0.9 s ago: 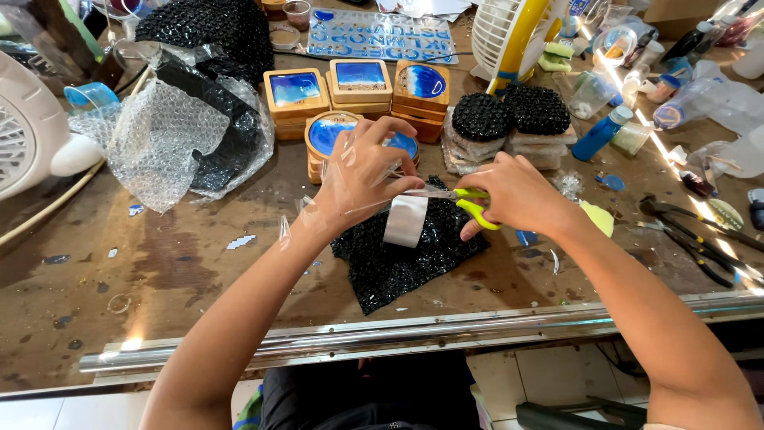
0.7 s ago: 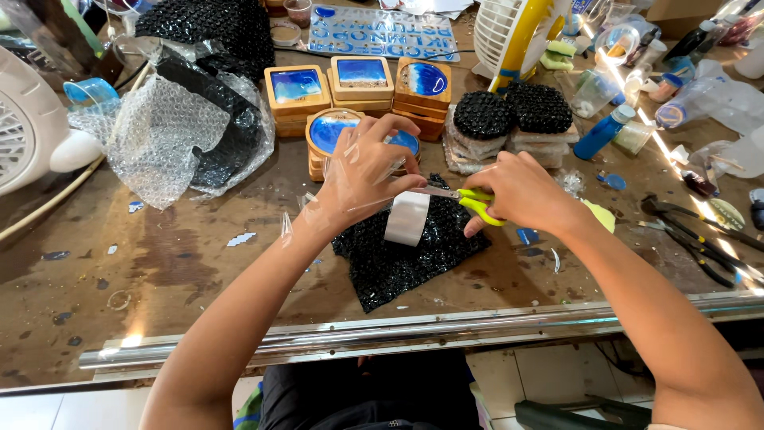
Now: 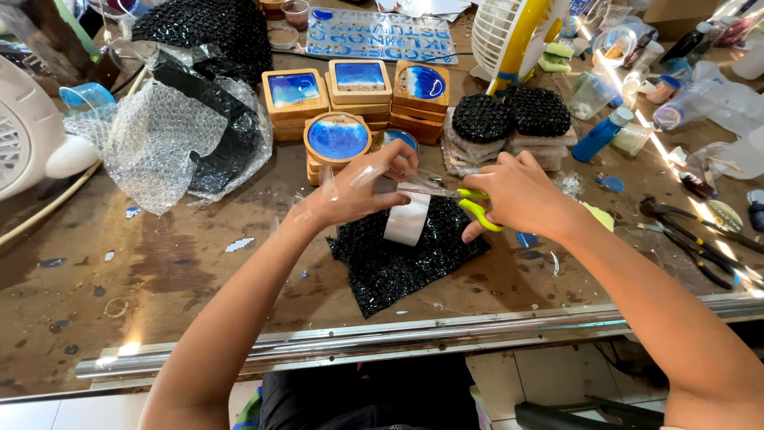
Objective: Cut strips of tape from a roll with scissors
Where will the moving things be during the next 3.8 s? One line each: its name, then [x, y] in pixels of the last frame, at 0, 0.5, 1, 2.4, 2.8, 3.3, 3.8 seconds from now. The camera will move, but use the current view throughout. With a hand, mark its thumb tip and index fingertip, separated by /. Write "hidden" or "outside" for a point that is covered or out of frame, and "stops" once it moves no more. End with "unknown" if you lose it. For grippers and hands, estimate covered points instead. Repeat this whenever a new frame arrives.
yellow-handled scissors: [464, 199] [462, 199] [486, 159] [451, 205] [430, 243] [391, 271] [463, 246]
left hand: [414, 201]/[417, 167] [409, 189]/[413, 170] [409, 186]/[411, 164] [402, 187]/[410, 157] [404, 186]/[405, 168] stops
right hand: [470, 238]/[477, 193] [464, 247]/[467, 184] [458, 202]/[468, 172] [411, 219]/[433, 208] [386, 262]/[405, 244] [341, 276]/[370, 270] [408, 234]/[433, 248]

